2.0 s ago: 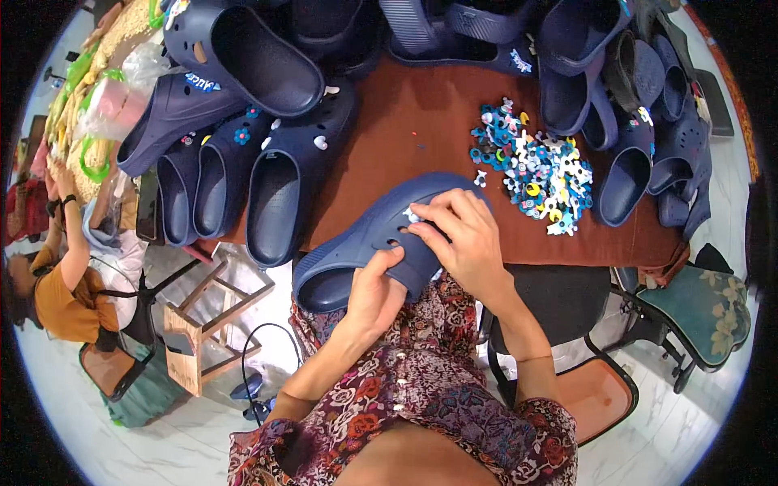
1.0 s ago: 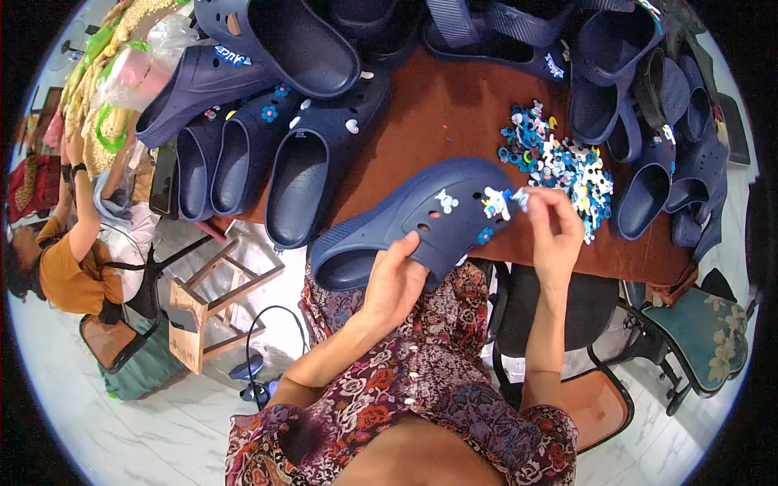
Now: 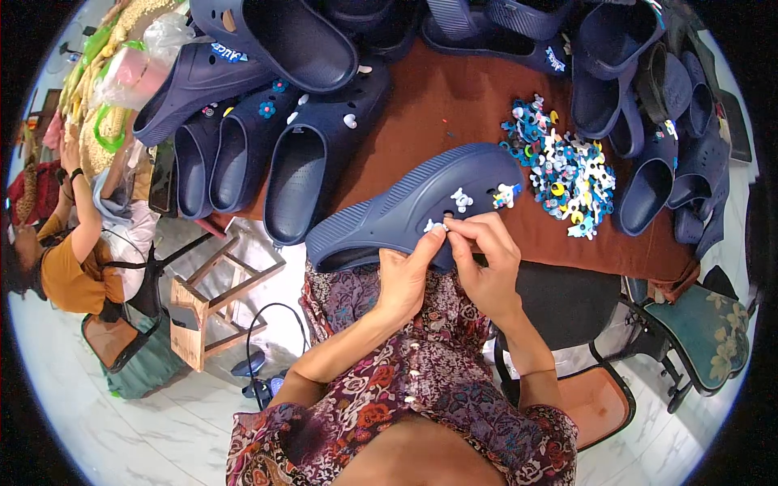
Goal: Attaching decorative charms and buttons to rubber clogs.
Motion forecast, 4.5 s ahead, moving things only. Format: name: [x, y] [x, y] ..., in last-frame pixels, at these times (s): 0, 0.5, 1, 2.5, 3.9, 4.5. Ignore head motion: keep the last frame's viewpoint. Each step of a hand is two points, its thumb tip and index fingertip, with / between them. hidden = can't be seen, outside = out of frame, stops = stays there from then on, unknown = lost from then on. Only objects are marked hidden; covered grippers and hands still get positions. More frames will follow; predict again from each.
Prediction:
navy clog with a blue flower charm: [413, 207] [419, 199] [442, 198] [467, 172] [681, 142] [707, 98]
small white figure charm: [434, 226] [431, 215] [428, 178] hidden hidden hidden
left hand: [438, 229]/[432, 209] [435, 217]/[428, 200] [410, 194]/[424, 186] [386, 214]/[388, 190] [425, 192]/[438, 179] [431, 197]/[442, 184]
right hand: [452, 232]/[452, 223] [454, 242]/[456, 221] [490, 235]/[491, 223] [386, 293]/[429, 242] [621, 229]/[627, 222] [692, 161]/[677, 144]

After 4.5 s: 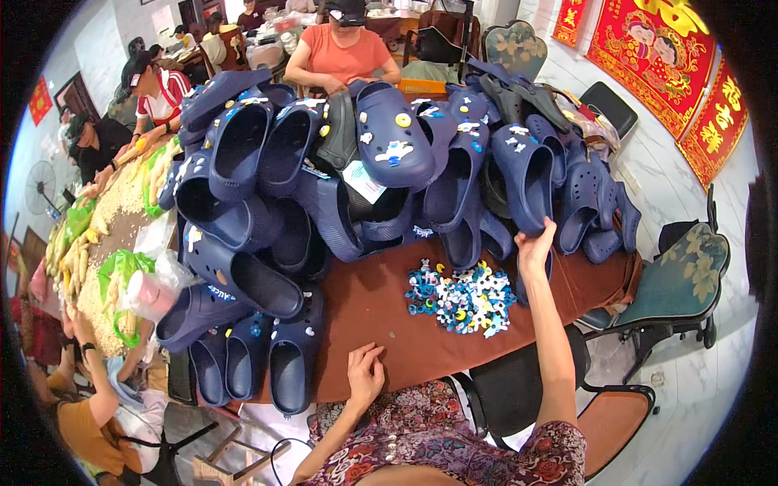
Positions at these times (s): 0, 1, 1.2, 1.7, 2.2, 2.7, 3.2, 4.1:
navy clog with a blue flower charm: [524, 174] [509, 158] [515, 155] [515, 162] stops
navy clog with round holes: [580, 202] [580, 202] [580, 202] [589, 196] [572, 203] [581, 231] [412, 334] [374, 339]
left hand: [376, 359]/[380, 349] [370, 363]/[375, 351] [372, 364]/[378, 351] [376, 359]/[382, 347] [371, 368]/[375, 355] [372, 360]/[377, 350] [355, 362]/[358, 351] [369, 364]/[347, 339]
right hand: [548, 217]/[533, 215] [539, 182]/[519, 195] [539, 181]/[523, 196] [575, 206]/[583, 220] [564, 210]/[569, 215] [584, 239]/[585, 244] [429, 362]/[430, 359] [454, 334]/[456, 322]

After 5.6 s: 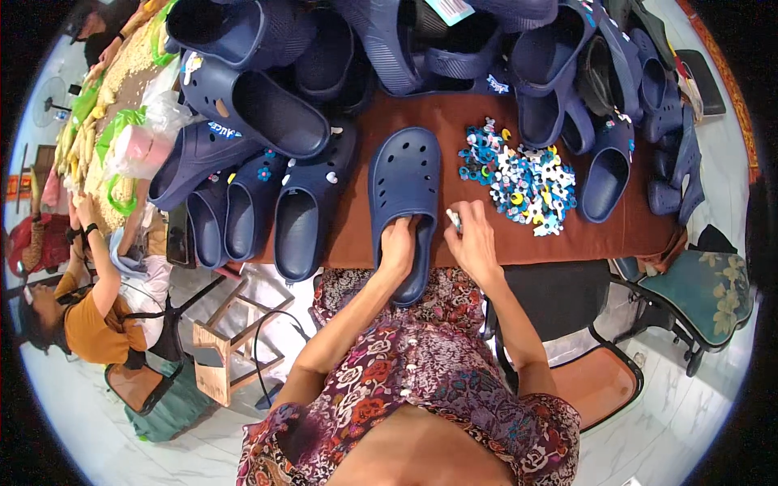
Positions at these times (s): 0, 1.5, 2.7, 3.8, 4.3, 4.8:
navy clog with round holes: [405, 207] [389, 232] stops
white long-eared puppy charm: [455, 220] [438, 189] [423, 182] stops
left hand: [408, 211]/[412, 203] [380, 286]/[386, 273] [384, 227]/[393, 214] [374, 212]/[388, 205] [377, 254]/[385, 236] [386, 234]/[391, 229]
right hand: [455, 226]/[456, 212] [439, 193]/[447, 193] [443, 180]/[440, 162] [422, 193]/[427, 175] [521, 217]/[523, 210] [513, 218]/[517, 210]

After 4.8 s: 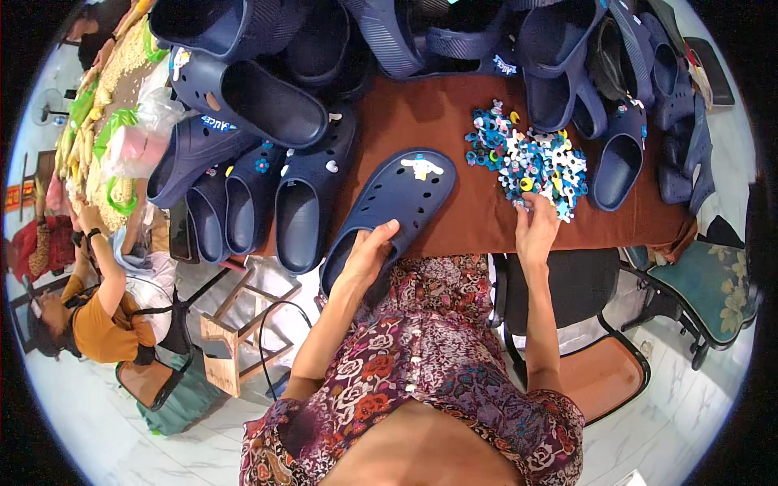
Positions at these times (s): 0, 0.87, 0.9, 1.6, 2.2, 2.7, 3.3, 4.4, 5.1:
small pink and blue charm: [526, 203] [431, 205] [431, 205] [431, 207] [427, 194] stops
white heart charm: hidden hidden hidden hidden hidden [521, 209] [424, 217] [419, 221] [416, 224]
left hand: [391, 223]/[395, 218] [402, 250]/[410, 229] [403, 251]/[410, 228] [410, 252]/[411, 240] [396, 227]/[406, 214] [412, 242]/[395, 217] [411, 238]/[402, 219] [413, 240]/[404, 226] [362, 213]/[383, 202]
right hand: [522, 205]/[526, 197] [440, 206]/[439, 199] [440, 206]/[440, 199] [434, 208]/[460, 185] [477, 205]/[484, 200] [518, 212]/[526, 207] [428, 225]/[433, 215] [422, 224]/[424, 219] [421, 226]/[427, 217]

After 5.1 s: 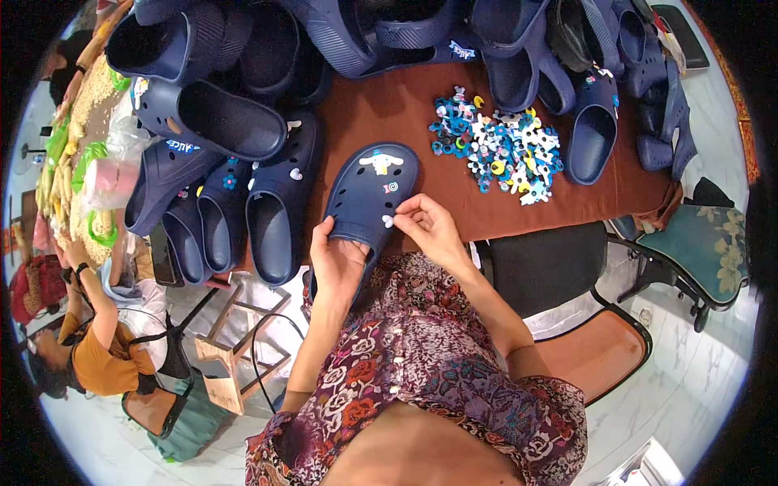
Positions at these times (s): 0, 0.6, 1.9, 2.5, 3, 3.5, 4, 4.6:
round yellow charm: hidden [498, 178] [383, 214] [389, 216] [382, 202] [383, 194] [373, 184] [373, 184]
small pastel charm: hidden hidden hidden hidden hidden hidden [488, 185] [461, 188]
left hand: [332, 216]/[353, 203] [339, 225]/[352, 208] [389, 238]/[389, 214] [397, 246]/[395, 222] [377, 238]/[381, 210] [362, 230]/[374, 210] [358, 225]/[372, 205] [364, 223]/[374, 207]
right hand: [394, 222]/[399, 213] [500, 180]/[502, 164] [416, 207]/[416, 196] [420, 207]/[425, 202] [393, 212]/[399, 197] [386, 207]/[386, 186] [479, 193]/[490, 186] [478, 187]/[478, 185]

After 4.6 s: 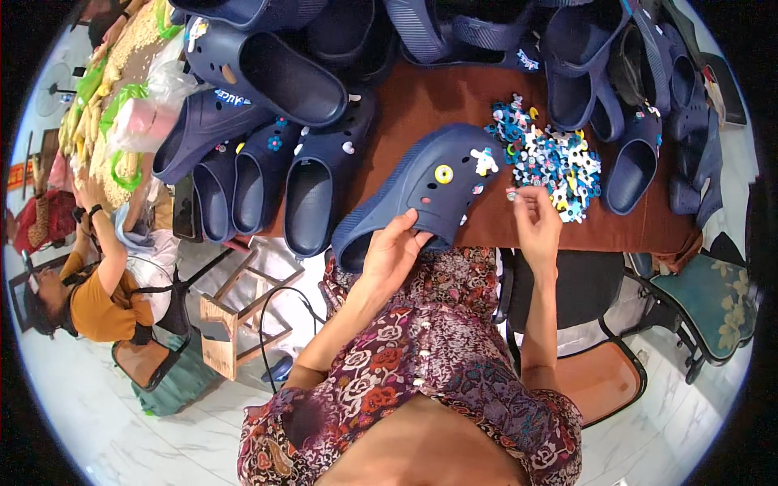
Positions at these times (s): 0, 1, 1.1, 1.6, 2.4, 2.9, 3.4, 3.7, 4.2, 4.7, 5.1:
navy clog with round holes: [416, 198] [415, 195] [414, 194] [410, 186] [463, 159] [459, 173] [463, 104] [475, 9] outside outside outside
small pastel charm: [512, 194] [431, 208] [431, 206] [420, 185] [422, 154] [422, 154] [422, 154] [422, 154] hidden hidden hidden
left hand: [410, 210]/[421, 196] [437, 211]/[423, 193] [438, 207]/[425, 192] [415, 190]/[415, 179] [416, 161]/[435, 155] [411, 195]/[426, 193] [386, 201]/[393, 185] [407, 194]/[410, 180] [410, 201]/[416, 191] stops
right hand: [522, 197]/[522, 195] [459, 215]/[459, 207] [467, 219]/[466, 212] [457, 229]/[460, 221] [412, 231]/[441, 199] [433, 236]/[450, 213] [468, 189]/[487, 159] [503, 88]/[513, 50] outside outside outside

